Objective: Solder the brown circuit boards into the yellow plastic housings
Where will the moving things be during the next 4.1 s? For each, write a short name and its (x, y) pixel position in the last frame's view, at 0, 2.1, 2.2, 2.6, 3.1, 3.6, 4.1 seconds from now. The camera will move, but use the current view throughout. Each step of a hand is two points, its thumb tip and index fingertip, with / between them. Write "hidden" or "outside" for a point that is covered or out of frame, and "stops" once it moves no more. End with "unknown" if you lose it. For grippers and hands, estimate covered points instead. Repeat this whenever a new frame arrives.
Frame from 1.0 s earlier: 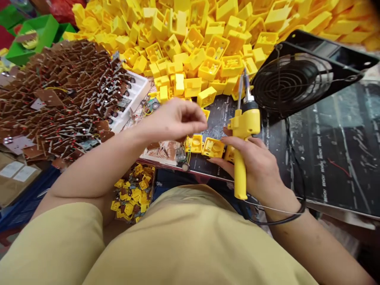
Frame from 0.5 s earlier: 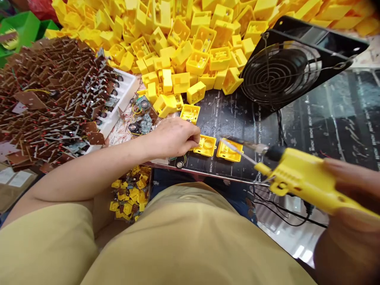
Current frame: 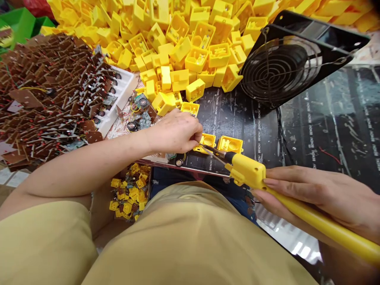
yellow soldering gun: (248, 172) hidden (263, 139) (242, 132) (235, 128) (226, 135) (239, 122)
left hand: (193, 140)/(193, 144) (191, 145)/(185, 151) (191, 143)/(187, 148) (194, 140)/(199, 140) (199, 147)/(201, 147) (198, 140)/(198, 142) (201, 144)/(200, 146)

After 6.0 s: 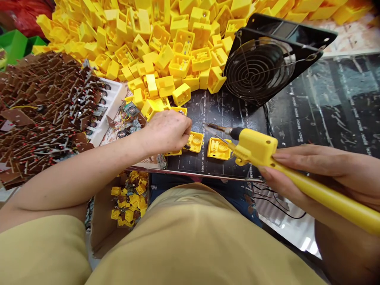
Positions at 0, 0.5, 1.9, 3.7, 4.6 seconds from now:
yellow soldering gun: hidden hidden (231, 128) (230, 166) (220, 166)
left hand: (182, 135)/(182, 136) (187, 141)/(192, 128) (154, 148)/(153, 147) (177, 142)/(178, 143) (177, 142)/(178, 143)

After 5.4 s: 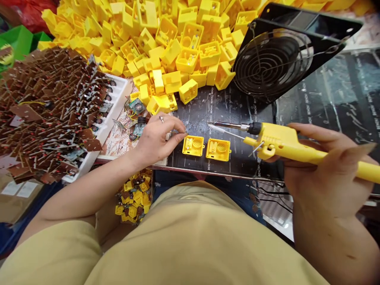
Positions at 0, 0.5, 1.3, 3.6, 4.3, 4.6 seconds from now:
yellow soldering gun: (278, 142) (252, 163) (282, 139) (255, 171) (253, 141) (253, 130)
left hand: (184, 134)/(183, 137) (184, 145)/(183, 147) (180, 139)/(179, 143) (185, 143)/(187, 145) (126, 128)/(128, 131) (125, 114)/(124, 119)
right hand: (350, 141)/(293, 124) (260, 176)/(278, 149) (258, 175)/(271, 140) (277, 214)/(281, 190) unknown

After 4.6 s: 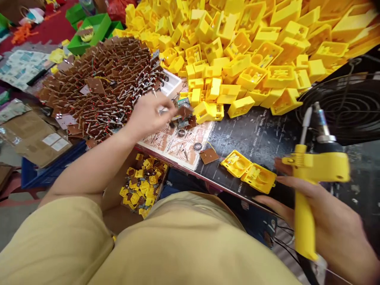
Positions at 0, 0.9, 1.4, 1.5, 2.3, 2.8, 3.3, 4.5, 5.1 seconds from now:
yellow soldering gun: (315, 168) (341, 133) outside outside outside outside outside hidden (359, 221)
brown circuit board: hidden (266, 156) (276, 151) (280, 156) (302, 178) (289, 179) (249, 163) hidden hidden
left hand: (177, 109)/(173, 113) (248, 122)/(244, 128) (225, 140)/(231, 135) (239, 155)/(252, 137) (258, 180)/(250, 177) (277, 170)/(288, 154) (275, 148)/(269, 160) (249, 153)/(243, 152) (247, 151)/(241, 153)
right hand: (259, 191)/(272, 177) (258, 161)/(287, 152) (266, 158)/(319, 151) (268, 163)/(322, 158) (284, 181)/(369, 188) (277, 182)/(330, 192) (259, 183)/(304, 175) unknown

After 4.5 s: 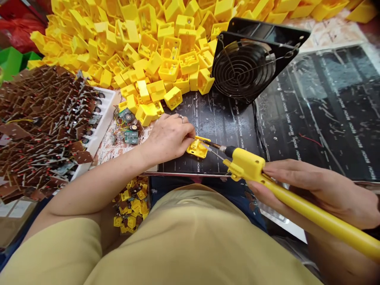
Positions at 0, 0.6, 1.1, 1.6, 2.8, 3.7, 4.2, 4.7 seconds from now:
yellow soldering gun: hidden (258, 161) (276, 149) (273, 148) hidden hidden hidden (299, 127)
yellow plastic housing: (199, 147) (199, 147) (199, 147) (199, 147) (199, 147) (211, 158) hidden hidden
yellow plastic housing: hidden hidden (180, 141) (182, 146) hidden (193, 158) hidden hidden
left hand: (192, 138)/(190, 139) (190, 138)/(188, 141) (183, 134)/(188, 131) (188, 139)/(188, 140) (186, 144)/(186, 147) (197, 172)/(205, 153) (169, 125)/(165, 106) (202, 121)/(215, 126)

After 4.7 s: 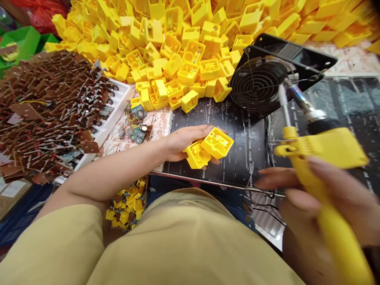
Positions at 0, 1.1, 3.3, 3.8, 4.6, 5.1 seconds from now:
yellow soldering gun: (324, 150) (245, 142) hidden (255, 168) (251, 173) (231, 187)
yellow plastic housing: (217, 143) (212, 164) (212, 158) stops
yellow plastic housing: (197, 155) (185, 152) (192, 152) stops
left hand: (217, 128)/(228, 135) (189, 160)/(191, 139) (182, 143)/(185, 144) (179, 141)/(181, 143) (179, 143)/(181, 144) (179, 151)/(180, 153)
right hand: (270, 177)/(277, 157) (215, 172)/(217, 153) unknown

